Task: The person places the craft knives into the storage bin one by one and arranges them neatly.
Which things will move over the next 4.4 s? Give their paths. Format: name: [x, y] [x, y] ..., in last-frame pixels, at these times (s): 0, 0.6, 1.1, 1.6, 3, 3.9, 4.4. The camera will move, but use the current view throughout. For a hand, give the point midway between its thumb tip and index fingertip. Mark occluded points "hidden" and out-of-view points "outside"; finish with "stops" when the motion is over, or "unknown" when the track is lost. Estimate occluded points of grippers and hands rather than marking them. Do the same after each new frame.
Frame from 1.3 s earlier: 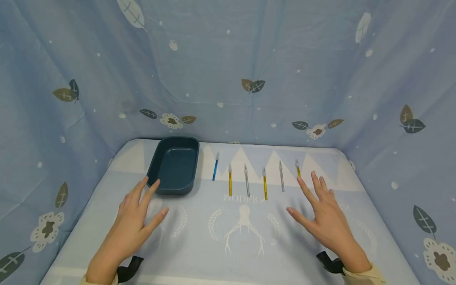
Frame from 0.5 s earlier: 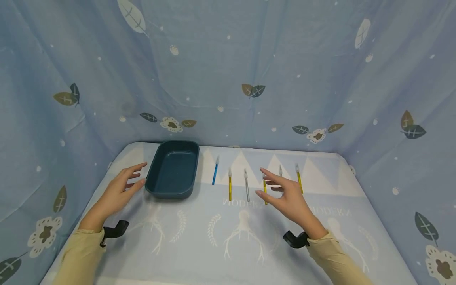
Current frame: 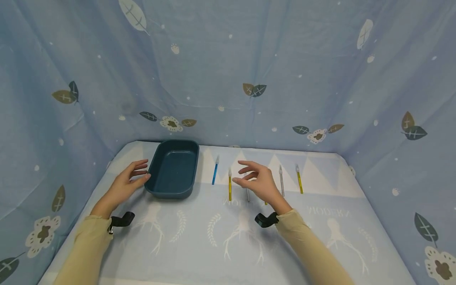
blue craft knife: [215, 171] [215, 171] [215, 171] [215, 171] [215, 171] [216, 171] [210, 163]
right hand: [234, 171] [216, 163] [209, 167] [205, 169] [210, 171] [211, 170] [205, 161]

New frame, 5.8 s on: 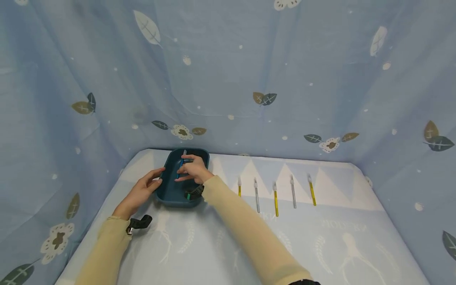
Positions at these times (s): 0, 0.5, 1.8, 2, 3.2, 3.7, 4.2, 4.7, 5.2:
blue craft knife: [183, 162] hidden [176, 177] stops
right hand: [177, 164] [169, 171] [171, 162] [171, 158] [206, 152] [226, 160] [238, 177] [239, 187] [238, 190]

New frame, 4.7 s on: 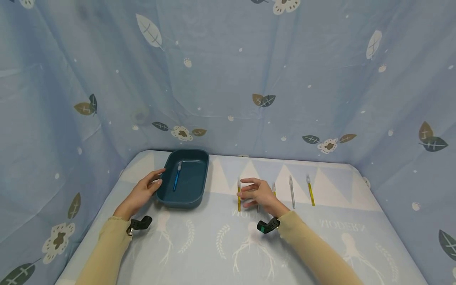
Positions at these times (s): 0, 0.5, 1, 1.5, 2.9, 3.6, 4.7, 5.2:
gold craft knife: [239, 195] [239, 195] [239, 195] [238, 195] [239, 197] [236, 193] [207, 164] [190, 163]
right hand: [238, 187] [237, 190] [235, 191] [233, 193] [235, 197] [233, 191] [204, 163] [188, 161]

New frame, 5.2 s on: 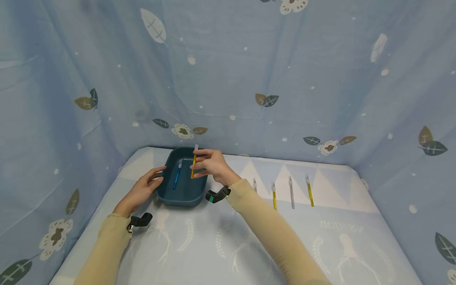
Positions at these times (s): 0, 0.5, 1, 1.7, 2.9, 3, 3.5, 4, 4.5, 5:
gold craft knife: [194, 162] [186, 164] [182, 168] [175, 170] [176, 178] stops
right hand: [190, 160] [181, 163] [179, 166] [173, 168] [171, 161] [171, 160] [178, 154] [195, 147] [219, 143] [243, 151]

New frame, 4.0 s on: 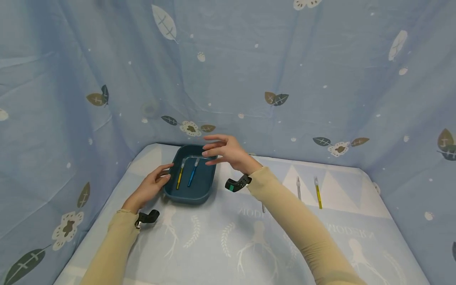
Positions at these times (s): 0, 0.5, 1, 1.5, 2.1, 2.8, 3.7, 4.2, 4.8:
silver craft knife: [264, 207] [264, 207] [264, 207] [264, 207] [264, 207] [264, 207] [271, 197] stops
right hand: [203, 145] [227, 142] [251, 151] [266, 169] [264, 184] [260, 191] stops

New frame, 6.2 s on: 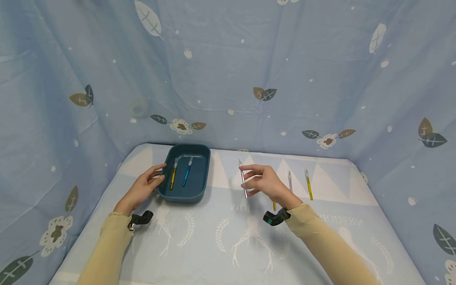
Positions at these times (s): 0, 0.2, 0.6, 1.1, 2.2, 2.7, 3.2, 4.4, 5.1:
silver craft knife: [243, 179] [238, 175] [229, 168] [217, 165] [193, 159] [184, 160] [180, 163] [178, 164] [177, 170]
right hand: [239, 178] [233, 174] [225, 168] [212, 165] [188, 158] [180, 159] [176, 161] [174, 164] [171, 164]

